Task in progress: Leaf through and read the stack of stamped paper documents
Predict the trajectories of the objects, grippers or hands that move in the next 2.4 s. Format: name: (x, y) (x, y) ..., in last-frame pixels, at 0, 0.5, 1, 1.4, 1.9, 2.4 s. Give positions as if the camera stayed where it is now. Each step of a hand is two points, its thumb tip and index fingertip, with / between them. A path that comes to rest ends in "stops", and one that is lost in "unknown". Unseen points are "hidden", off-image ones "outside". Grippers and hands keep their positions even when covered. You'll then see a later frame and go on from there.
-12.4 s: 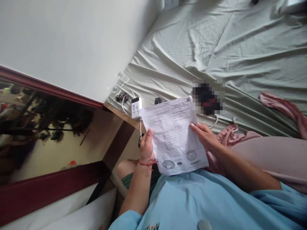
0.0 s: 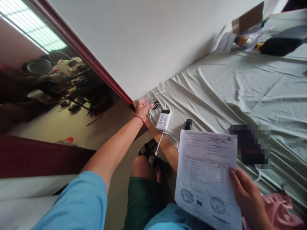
stack of stamped white paper documents: (208, 178) (209, 175) (209, 172) (206, 175) (207, 178) (200, 166)
left hand: (153, 104)/(147, 99) (156, 94)/(149, 92) (154, 97)/(145, 93) (173, 149)/(175, 145) (185, 171)/(187, 174) (178, 164)/(180, 162)

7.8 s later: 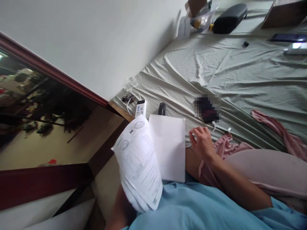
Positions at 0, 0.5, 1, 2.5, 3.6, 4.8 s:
stack of stamped white paper documents: hidden (145, 146) (175, 145) (176, 146) (181, 144) (177, 136)

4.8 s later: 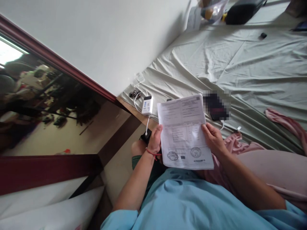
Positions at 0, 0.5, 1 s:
left hand: (162, 124)/(167, 126) (165, 126)/(167, 133) (163, 125)/(165, 131)

